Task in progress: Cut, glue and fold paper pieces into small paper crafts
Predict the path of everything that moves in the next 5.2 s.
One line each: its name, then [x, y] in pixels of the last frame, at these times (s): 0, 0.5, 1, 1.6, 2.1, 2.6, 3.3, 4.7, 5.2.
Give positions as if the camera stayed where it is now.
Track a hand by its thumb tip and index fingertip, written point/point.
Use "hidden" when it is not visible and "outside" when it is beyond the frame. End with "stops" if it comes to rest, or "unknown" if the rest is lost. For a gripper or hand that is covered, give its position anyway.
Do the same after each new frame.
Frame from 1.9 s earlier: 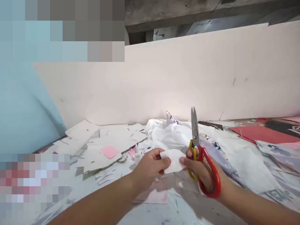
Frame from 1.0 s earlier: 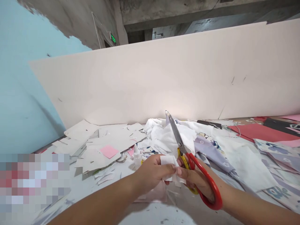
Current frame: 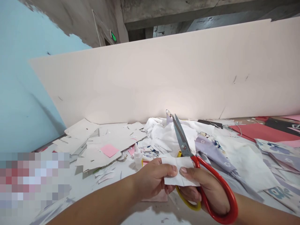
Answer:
red and yellow handled scissors: [193, 162] [193, 162] [192, 163] [192, 164] [195, 162] [199, 158] [188, 160] hidden hidden
small white fabric piece: [179, 171] [179, 173] [180, 177] [178, 174] [181, 176] [183, 171] [152, 132] [157, 136] [156, 136]
left hand: [179, 169]/[176, 178] [180, 171]/[173, 179] [180, 174]/[178, 184] [180, 172]/[180, 180] [178, 174]/[173, 179] [179, 170]/[179, 175] [151, 135]/[147, 142] [157, 138]/[154, 145] [157, 137]/[158, 142]
right hand: [182, 167]/[197, 197] [182, 169]/[196, 201] [185, 165]/[188, 214] [186, 161]/[194, 205] [184, 170]/[205, 201] [186, 164]/[205, 193] [177, 160]/[180, 178] unknown

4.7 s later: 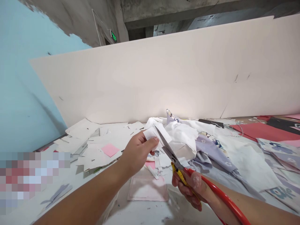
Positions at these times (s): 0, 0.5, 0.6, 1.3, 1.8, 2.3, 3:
left hand: [157, 138]/[154, 145] [157, 137]/[158, 142] [159, 137]/[159, 142] [159, 140]/[154, 151] [159, 140]/[154, 153] [158, 140]/[151, 153] [156, 142]/[144, 150]

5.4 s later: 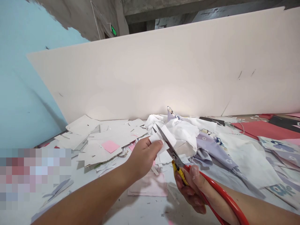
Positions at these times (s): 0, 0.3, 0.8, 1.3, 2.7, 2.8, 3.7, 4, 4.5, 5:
red and yellow handled scissors: hidden [181, 166] [181, 167] [181, 166] [181, 166] [181, 166] [187, 154] stops
small white fabric piece: [159, 141] [159, 141] [159, 142] [159, 142] [159, 144] [159, 144] [159, 162] [158, 175] [158, 183] [160, 181]
left hand: [161, 142]/[152, 153] [161, 144]/[149, 153] [163, 145]/[150, 154] [163, 145]/[152, 155] [163, 147]/[152, 155] [163, 146]/[151, 155] [159, 165]/[151, 169] [149, 177]/[148, 178] [150, 183]/[147, 184] [153, 183]/[150, 184]

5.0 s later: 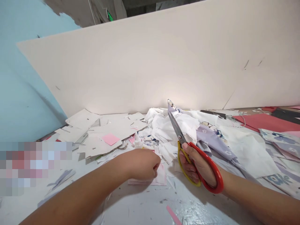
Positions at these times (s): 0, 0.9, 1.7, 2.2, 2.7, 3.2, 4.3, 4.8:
red and yellow handled scissors: [186, 146] [185, 146] [185, 147] [185, 147] [185, 147] [190, 142] [180, 158] [178, 156]
small white fabric piece: [159, 171] [157, 173] [158, 172] [157, 172] [158, 172] hidden [150, 167] [158, 173]
left hand: [152, 173]/[150, 174] [150, 167]/[150, 170] [152, 173]/[148, 171] [146, 181]/[146, 187] [154, 179]/[151, 183] [164, 155]/[170, 144] [148, 164]/[142, 169] [156, 175]/[152, 174]
right hand: [183, 143]/[185, 162] [182, 144]/[185, 163] [181, 145]/[185, 164] [181, 145]/[185, 164] [182, 143]/[186, 161] [184, 142]/[188, 158] [175, 163]/[183, 178] [171, 160]/[172, 176]

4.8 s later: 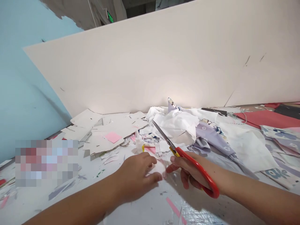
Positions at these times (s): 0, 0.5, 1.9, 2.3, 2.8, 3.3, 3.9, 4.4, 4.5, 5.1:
red and yellow handled scissors: [177, 151] [177, 153] [172, 157] [168, 160] stops
small white fabric piece: [157, 167] [156, 167] [150, 166] stops
left hand: [156, 169]/[153, 169] [149, 164]/[151, 167] [138, 158]/[129, 163] [137, 161]/[129, 166] [136, 160]/[128, 166] [135, 162]/[128, 166] [140, 165]/[140, 169] [138, 167]/[146, 166] [136, 164]/[145, 162] [132, 171]/[131, 174]
right hand: [170, 155]/[171, 170] [171, 157]/[171, 171] [165, 164]/[170, 173] [167, 173]/[170, 178] [166, 171]/[167, 176] stops

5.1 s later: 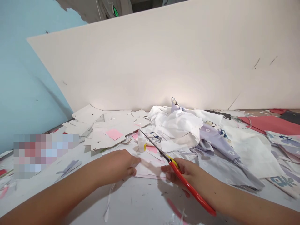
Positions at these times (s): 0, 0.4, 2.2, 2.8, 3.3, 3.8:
red and yellow handled scissors: [170, 161] [171, 162] [177, 155] [185, 150] [189, 147] [203, 137]
small white fabric piece: [150, 166] [150, 165] [158, 167] [160, 161] [167, 164] [177, 151]
left hand: [133, 169]/[132, 172] [126, 171]/[122, 176] [152, 163]/[156, 165] [155, 162]/[159, 168] [162, 161]/[159, 163] [182, 151]/[176, 151]
right hand: [167, 173]/[170, 178] [165, 171]/[170, 178] [170, 158]/[174, 167] [175, 152]/[177, 162] [179, 146]/[181, 161] [183, 152]/[194, 148]

